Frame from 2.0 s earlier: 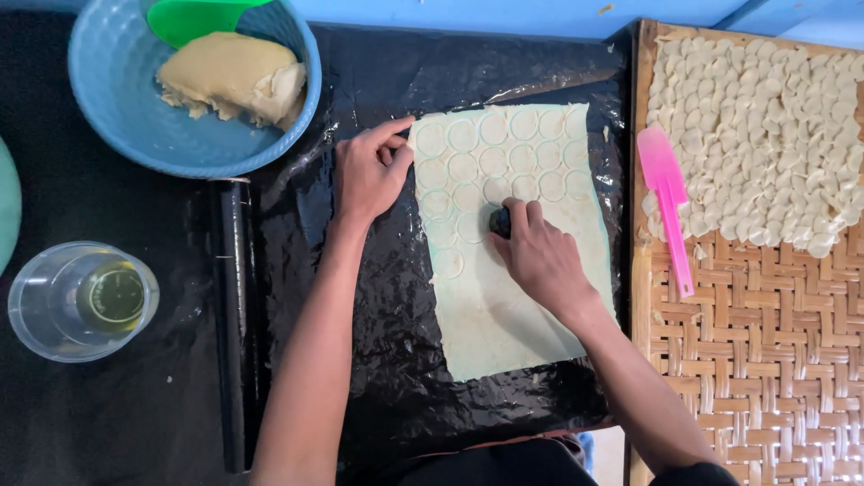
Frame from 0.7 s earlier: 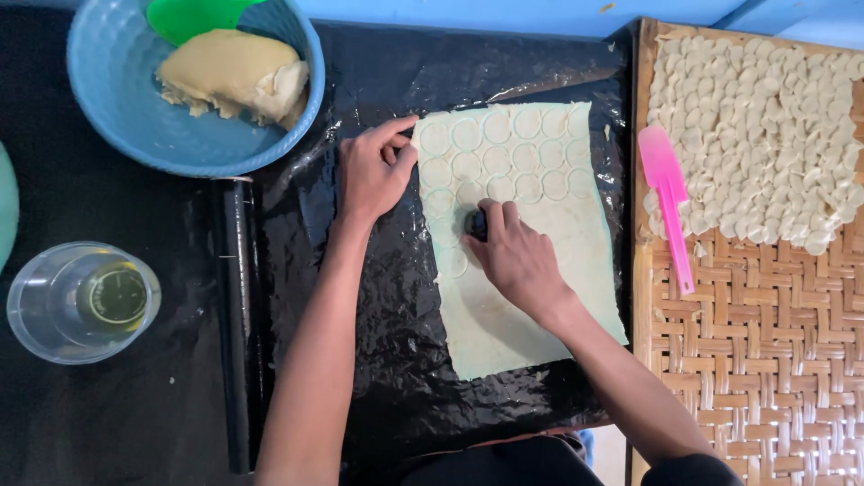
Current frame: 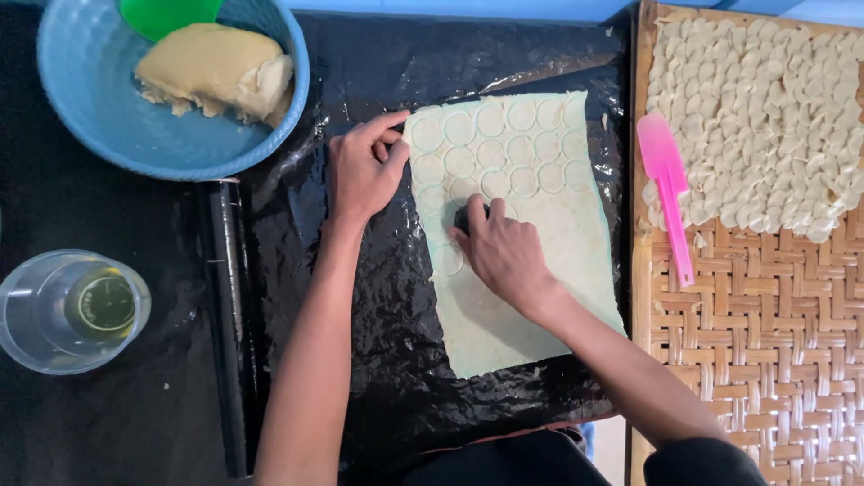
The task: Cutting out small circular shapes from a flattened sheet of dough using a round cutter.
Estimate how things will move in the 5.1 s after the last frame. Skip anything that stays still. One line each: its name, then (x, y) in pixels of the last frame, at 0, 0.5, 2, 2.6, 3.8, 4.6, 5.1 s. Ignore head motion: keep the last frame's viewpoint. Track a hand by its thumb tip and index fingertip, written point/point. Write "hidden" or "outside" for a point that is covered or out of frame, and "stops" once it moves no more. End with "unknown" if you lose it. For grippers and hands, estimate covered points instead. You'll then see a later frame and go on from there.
small black round cutter: (467, 220) (516, 202) (526, 206) (524, 208) (557, 206) (574, 198) (585, 204)
left hand: (402, 142)/(406, 113) (399, 143)/(403, 113) (404, 151)/(386, 98) (411, 160)/(388, 113) (403, 157)/(395, 124) stops
right hand: (455, 233)/(483, 209) (501, 212)/(525, 188) (515, 216)/(541, 196) (511, 221)/(538, 202) (534, 211)/(567, 206) (562, 207)/(587, 193) (571, 213)/(600, 187)

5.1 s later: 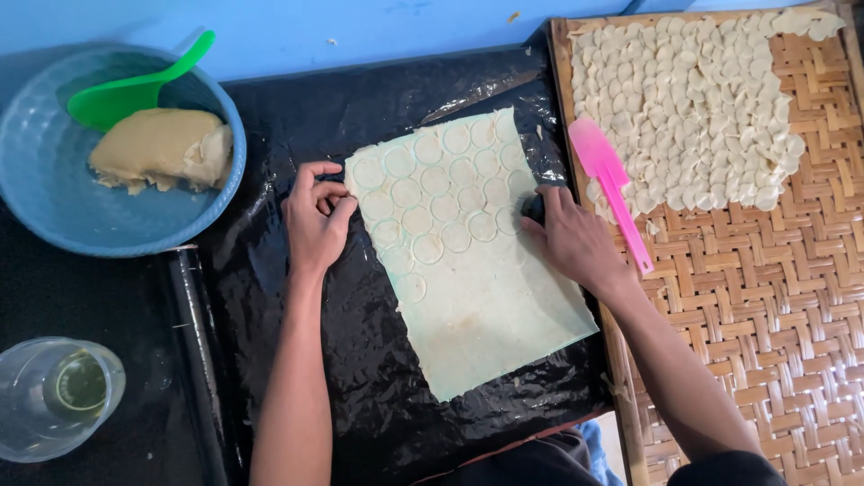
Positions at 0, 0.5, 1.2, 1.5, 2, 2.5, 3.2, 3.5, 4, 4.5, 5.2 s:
small black round cutter: (535, 209) (531, 207) (527, 204) (551, 317) (537, 312) (439, 261) (425, 228) (423, 227) (426, 227) (427, 227) (460, 224)
flattened dough sheet: (466, 251) (466, 251) (466, 251) (466, 251) (466, 208) (459, 202) (451, 203) stops
left hand: (351, 195)/(337, 172) (354, 195)/(338, 170) (350, 194)/(336, 171) (350, 192)/(336, 168) (322, 146)/(350, 134) (303, 139)/(358, 135) (309, 144)/(360, 140) stops
right hand: (523, 220)/(546, 190) (514, 215)/(545, 203) (513, 210)/(542, 198) (540, 322)/(558, 318) (526, 318)/(550, 300) (428, 277)/(450, 243) (414, 241)/(438, 217) (411, 236)/(437, 214) (420, 241)/(435, 213) (420, 244)/(431, 217) (467, 249)/(444, 209)

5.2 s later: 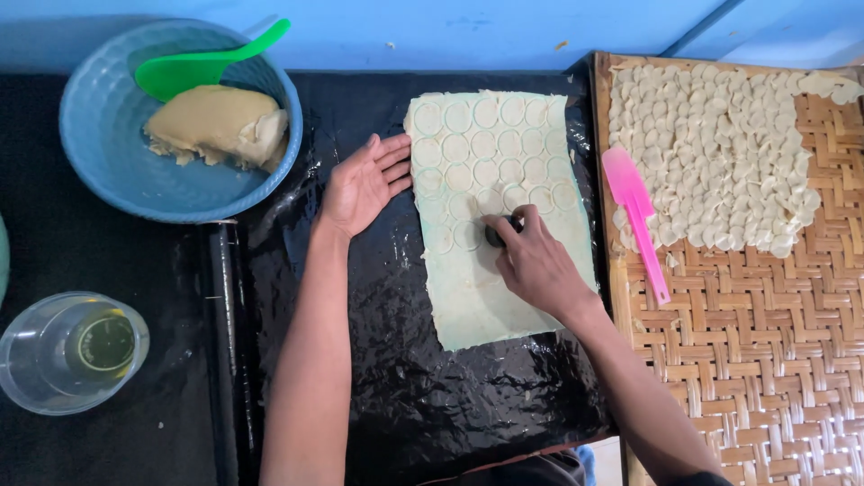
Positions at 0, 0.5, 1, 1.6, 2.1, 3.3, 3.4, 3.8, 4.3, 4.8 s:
small black round cutter: (501, 231) (499, 230) (491, 228) (490, 226) (491, 219) (509, 214) (510, 213) (504, 208) (522, 205) (537, 214)
left hand: (370, 137)/(413, 138) (371, 137)/(413, 140) (369, 137)/(411, 139) (391, 157)/(413, 133) (425, 221)/(424, 166) (411, 196)/(392, 160) stops
right hand: (503, 256)/(487, 214) (475, 241)/(510, 211) (481, 238)/(499, 217) (476, 241)/(494, 217) (477, 230)/(499, 208) (497, 224)/(522, 204) (491, 218)/(520, 209) (487, 216)/(517, 206) (510, 207)/(535, 201) (524, 223)/(547, 201)

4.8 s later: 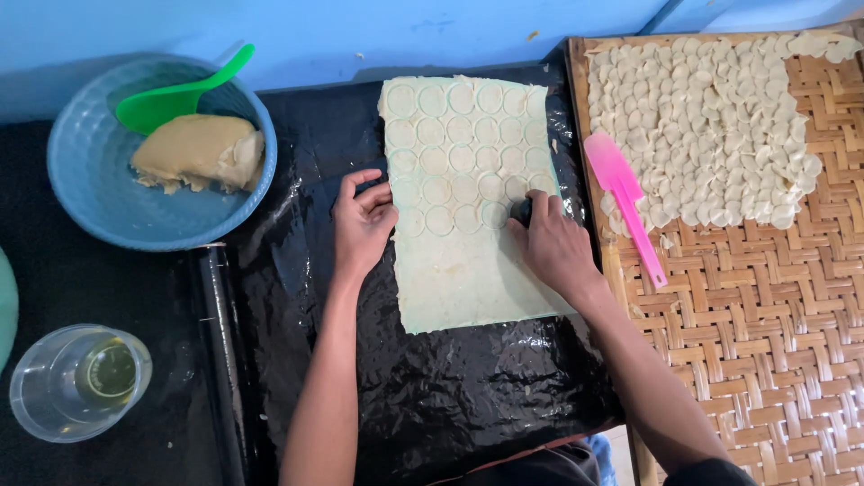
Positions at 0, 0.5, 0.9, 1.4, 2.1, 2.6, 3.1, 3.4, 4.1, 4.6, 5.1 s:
small black round cutter: (524, 212) (517, 213) (517, 213) (556, 219) (541, 209) (567, 226) (530, 310) (525, 290) (446, 247) (429, 238) (428, 240)
flattened dough sheet: (474, 203) (474, 203) (474, 203) (474, 203) (474, 203) (474, 203) (469, 199) (458, 181) (471, 181) stops
left hand: (395, 208)/(378, 175) (395, 208)/(378, 176) (397, 207)/(380, 175) (395, 205)/(378, 174) (392, 206)/(375, 173) (394, 206)/(377, 172) (396, 211)/(389, 176) (397, 204)/(384, 175) (405, 200)/(382, 192) (405, 201)/(385, 195) (405, 204)/(387, 200)
right hand: (511, 222)/(534, 198) (498, 220)/(527, 206) (504, 218)/(533, 206) (544, 227)/(572, 202) (525, 217)/(557, 211) (550, 227)/(581, 220) (521, 312)/(543, 300) (514, 291)/(539, 283) (432, 260)/(458, 229) (412, 248)/(443, 234) (417, 253)/(438, 227)

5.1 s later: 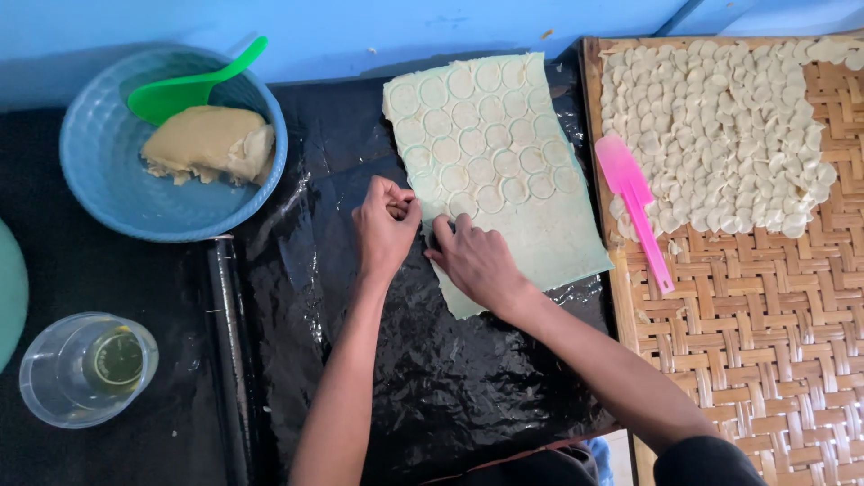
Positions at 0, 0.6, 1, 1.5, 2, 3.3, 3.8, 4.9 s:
small black round cutter: (440, 238) (483, 233) (471, 232) (467, 231) (508, 219) (500, 219) (532, 217) (520, 211)
right hand: (429, 250)/(451, 225) (471, 245)/(496, 215) (453, 241)/(482, 223) (453, 240)/(482, 221) (491, 227)/(520, 208) (489, 222)/(521, 213) (520, 230)/(542, 202) (512, 217)/(535, 202)

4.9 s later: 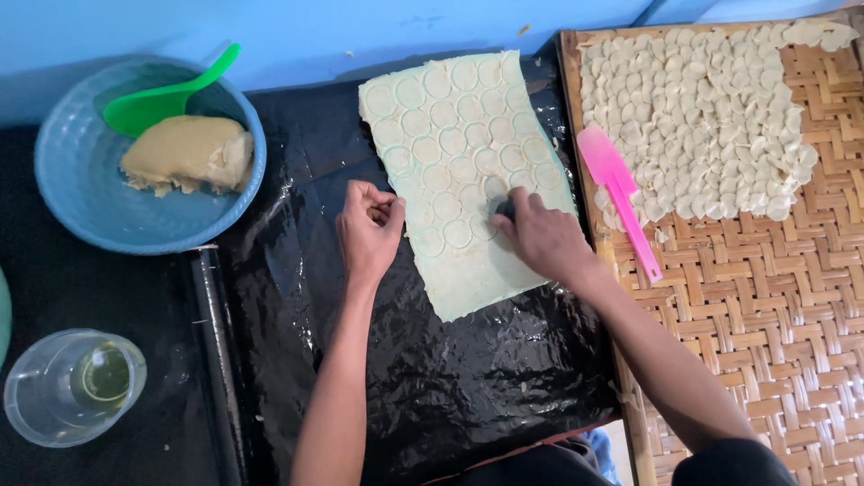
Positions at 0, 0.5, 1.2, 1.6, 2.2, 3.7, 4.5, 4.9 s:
small black round cutter: (508, 211) (520, 213) (514, 210) (525, 206) (544, 207) (535, 276) (425, 252) (423, 256)
flattened dough sheet: (470, 181) (457, 183) (460, 180) (459, 181) (461, 181) (465, 170) (465, 161) (468, 163)
left hand: (401, 198)/(379, 198) (380, 191)/(356, 192) (381, 191)/(356, 192) (380, 189)/(355, 190) (383, 190)/(358, 191) (390, 196)/(369, 191) stops
right hand: (500, 217)/(522, 200) (508, 226)/(531, 195) (496, 220)/(525, 205) (517, 209)/(545, 194) (525, 212)/(559, 198) (527, 279)/(545, 264) (415, 264)/(444, 245) (413, 263)/(438, 239)

